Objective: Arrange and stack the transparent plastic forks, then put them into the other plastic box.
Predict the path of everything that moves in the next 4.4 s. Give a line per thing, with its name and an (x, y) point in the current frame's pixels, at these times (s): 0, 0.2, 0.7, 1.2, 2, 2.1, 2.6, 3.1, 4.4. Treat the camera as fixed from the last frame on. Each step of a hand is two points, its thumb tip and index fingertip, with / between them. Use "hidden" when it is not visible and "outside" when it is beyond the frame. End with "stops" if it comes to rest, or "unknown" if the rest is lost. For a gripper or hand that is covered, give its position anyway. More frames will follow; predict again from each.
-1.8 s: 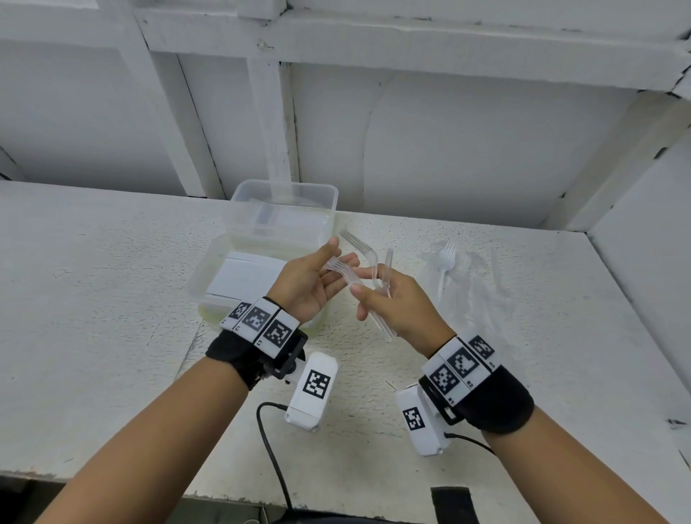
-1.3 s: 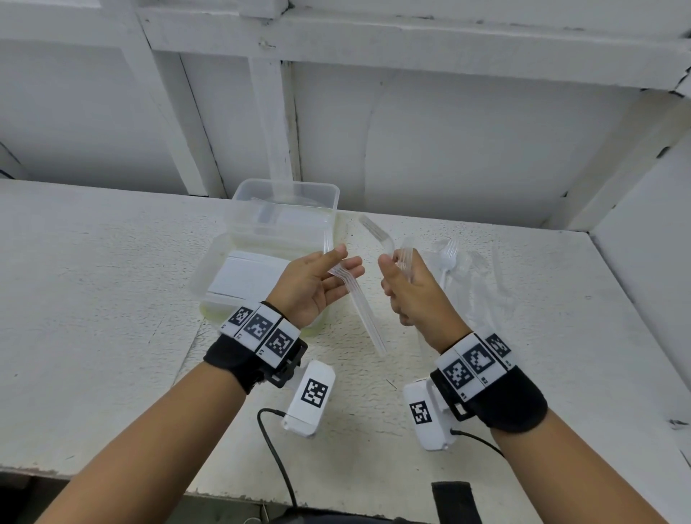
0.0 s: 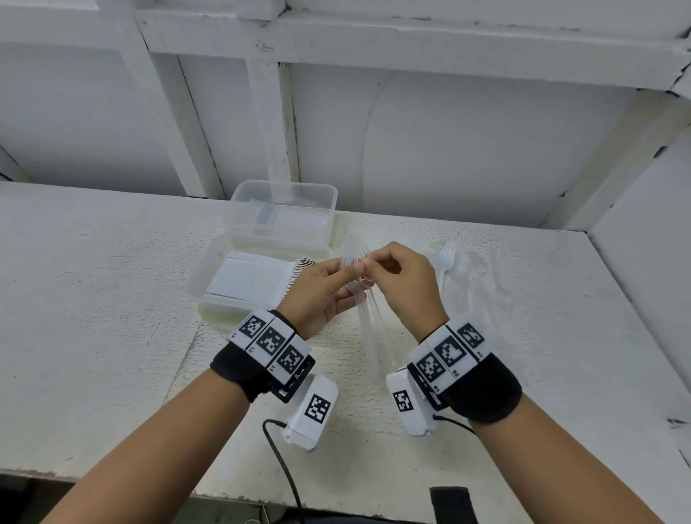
bunch of clear plastic forks: (365, 300) (363, 298) (347, 269) (334, 240) (271, 182) (271, 185) (260, 203) (267, 209) (281, 218)
left hand: (363, 262)/(374, 264) (358, 258)/(371, 262) (327, 234)/(333, 241) (308, 209)/(321, 225) (279, 174)/(287, 177) (282, 179)/(289, 183) (275, 202)/(278, 192) (228, 179)/(228, 186) (229, 172)/(228, 179)
right hand: (365, 257)/(364, 262) (365, 249)/(349, 260) (347, 279)/(357, 255) (340, 247)/(341, 228) (275, 195)/(275, 186) (287, 173)/(289, 174) (289, 200)/(274, 182) (297, 207)/(291, 204) (303, 192)/(301, 197)

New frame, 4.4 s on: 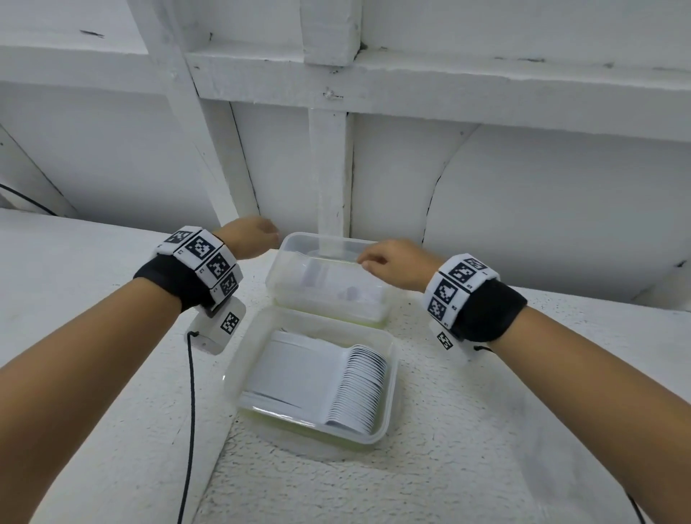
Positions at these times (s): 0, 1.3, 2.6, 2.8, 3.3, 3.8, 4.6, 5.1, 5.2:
left hand: (277, 234)/(275, 237) (538, 466)/(507, 479) (488, 341)/(494, 350) (518, 425)/(521, 415) outside/(512, 501) (497, 485)/(495, 476) (481, 382)/(488, 383) (471, 377)/(483, 392) (466, 377)/(481, 391)
right hand: (363, 261)/(358, 263) (583, 478)/(562, 464) (650, 432)/(657, 446) outside/(690, 439) (606, 487)/(571, 445) (584, 499)/(552, 471) (594, 519)/(561, 493) (596, 500)/(568, 479) (589, 499)/(574, 483)

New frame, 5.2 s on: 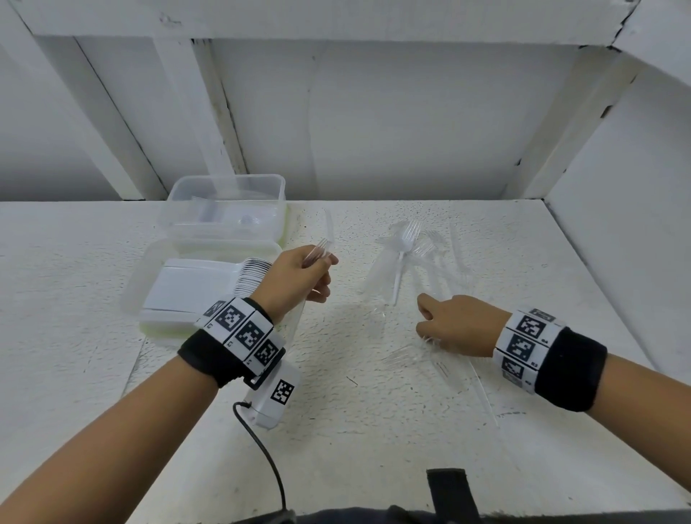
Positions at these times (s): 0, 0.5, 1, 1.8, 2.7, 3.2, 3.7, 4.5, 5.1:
bunch of clear plastic forks: (318, 253) (337, 241) (387, 262) (337, 247) (309, 266) (397, 241) (375, 235) (347, 254) (355, 253)
left hand: (327, 255)/(338, 263) (354, 237)/(353, 249) (396, 273)/(385, 267) (350, 269)/(341, 264) (334, 267)/(330, 271) (331, 268)/(330, 269) (296, 257)/(317, 271) (335, 277)/(331, 278) (330, 274)/(333, 263)
right hand: (435, 332)/(428, 326) (431, 256)/(425, 269) (451, 245)/(450, 262) (400, 261)/(404, 268) (387, 297)/(380, 292) (380, 230)/(386, 258) (367, 222)/(372, 244) (340, 245)/(344, 260) (352, 246)/(358, 271)

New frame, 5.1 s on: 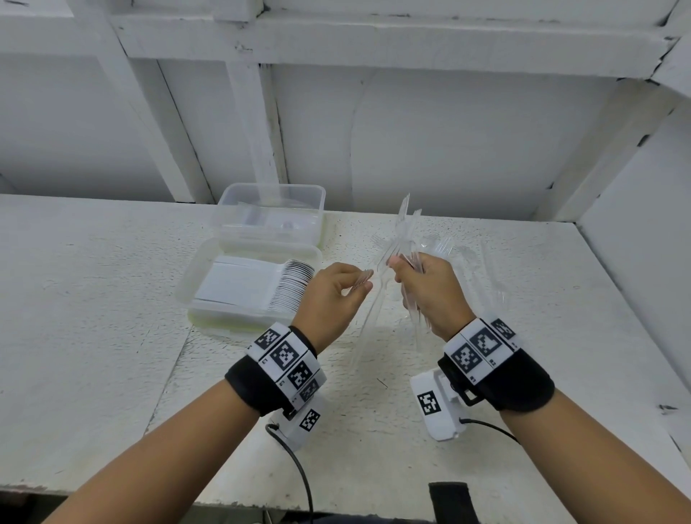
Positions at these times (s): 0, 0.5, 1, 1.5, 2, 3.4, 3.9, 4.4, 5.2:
bunch of clear plastic forks: (395, 259) (427, 250) (392, 265) (368, 287) (375, 275) (365, 283) (360, 292) (360, 295) (369, 296)
left hand: (370, 278)/(373, 268) (341, 250)/(360, 266) (350, 269)/(357, 267) (365, 285)/(383, 265) (374, 284)/(393, 286) (365, 277)/(376, 278) (359, 275)/(369, 277) (363, 278)/(373, 280) (375, 289)/(384, 295)
right hand: (392, 253)/(398, 275) (421, 242)/(424, 261) (390, 255)/(393, 266) (368, 263)/(366, 254) (375, 254)/(372, 254) (376, 275)/(374, 269) (379, 272)/(392, 264) (377, 271)/(393, 266) (372, 269)/(362, 276)

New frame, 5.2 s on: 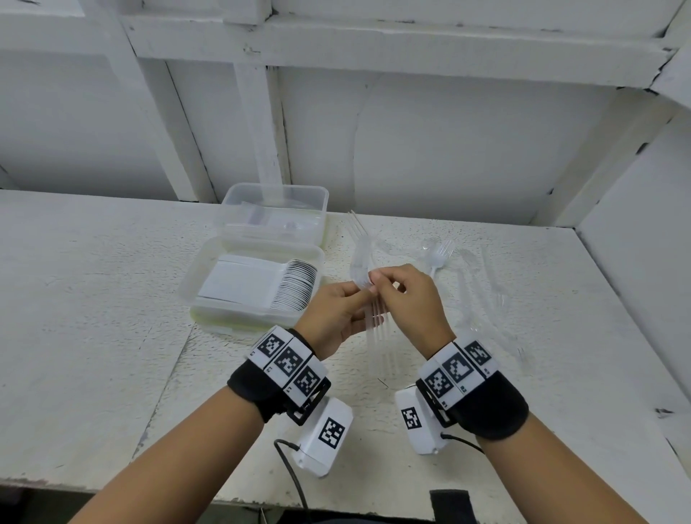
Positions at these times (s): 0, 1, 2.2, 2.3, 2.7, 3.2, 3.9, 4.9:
bunch of clear plastic forks: (371, 296) (358, 287) (327, 267) (313, 262) (278, 237) (261, 199) (261, 214) hidden
left hand: (378, 288)/(387, 295) (357, 267)/(367, 273) (349, 256)/(351, 270) (341, 253)/(340, 266) (303, 241)/(305, 253) (226, 190)/(222, 198) (226, 199)/(228, 207) (305, 162)/(309, 165)
right hand: (375, 270)/(365, 275) (358, 290)/(358, 266) (348, 252)/(344, 222) (340, 258)/(330, 228) (322, 231)/(299, 217) (298, 197)/(288, 194) (287, 217)/(285, 214) (364, 207)/(355, 212)

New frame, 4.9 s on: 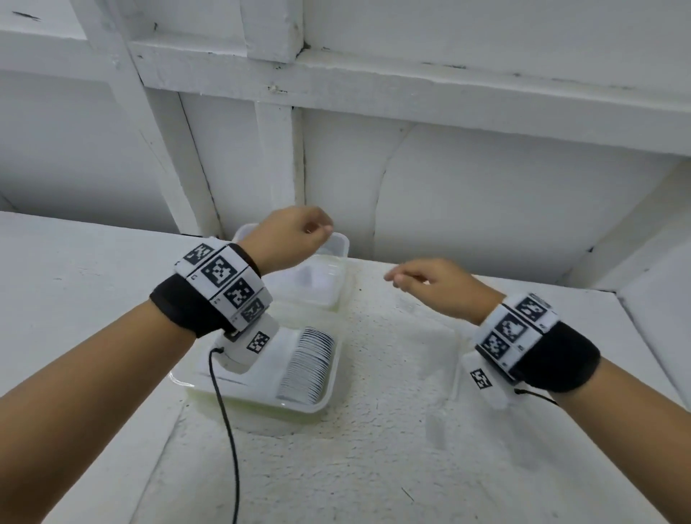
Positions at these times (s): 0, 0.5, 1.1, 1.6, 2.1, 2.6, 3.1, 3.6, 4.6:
white plastic spoon: (477, 359) (477, 359) (477, 359) (468, 354) (468, 395) (448, 424) (448, 424) (448, 424) (421, 412)
clear plastic fork: hidden hidden (427, 410) (422, 365) (397, 314) (401, 331) (412, 364) (421, 392) (372, 352)
clear plastic fork: hidden hidden hidden hidden hidden (440, 341) (484, 369) (537, 372) (527, 377)
left hand: (329, 222)/(332, 222) (454, 397)/(432, 395) (407, 415)/(397, 422) (428, 342)/(415, 347) (402, 304)/(405, 310) (408, 334)/(411, 340) (410, 380)/(410, 385) (427, 411)/(417, 412) (367, 362)/(368, 370)
right hand: (394, 276)/(381, 278) (494, 408)/(476, 401) (484, 381)/(470, 383) (450, 350)/(466, 363) (463, 403)/(476, 415) (433, 342)/(449, 356) (480, 338)/(477, 349) (538, 371)/(529, 376) (415, 412)/(432, 422)

